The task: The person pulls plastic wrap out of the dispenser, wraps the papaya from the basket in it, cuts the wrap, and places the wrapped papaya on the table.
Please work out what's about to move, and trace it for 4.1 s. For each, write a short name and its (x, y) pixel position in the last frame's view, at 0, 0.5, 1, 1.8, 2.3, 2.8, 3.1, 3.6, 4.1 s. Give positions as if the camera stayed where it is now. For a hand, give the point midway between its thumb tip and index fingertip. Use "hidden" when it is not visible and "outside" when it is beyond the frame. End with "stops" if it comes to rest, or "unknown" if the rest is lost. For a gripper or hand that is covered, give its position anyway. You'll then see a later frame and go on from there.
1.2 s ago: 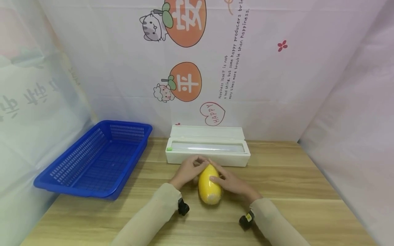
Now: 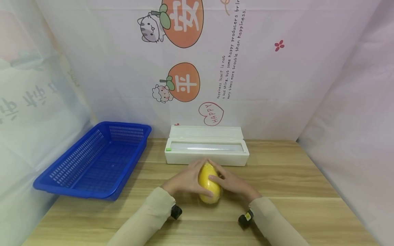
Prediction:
left hand: (214, 175) (209, 175) (206, 176) (205, 177) stops
right hand: (213, 167) (219, 170) (217, 190) (219, 180) (217, 179) (218, 175) stops

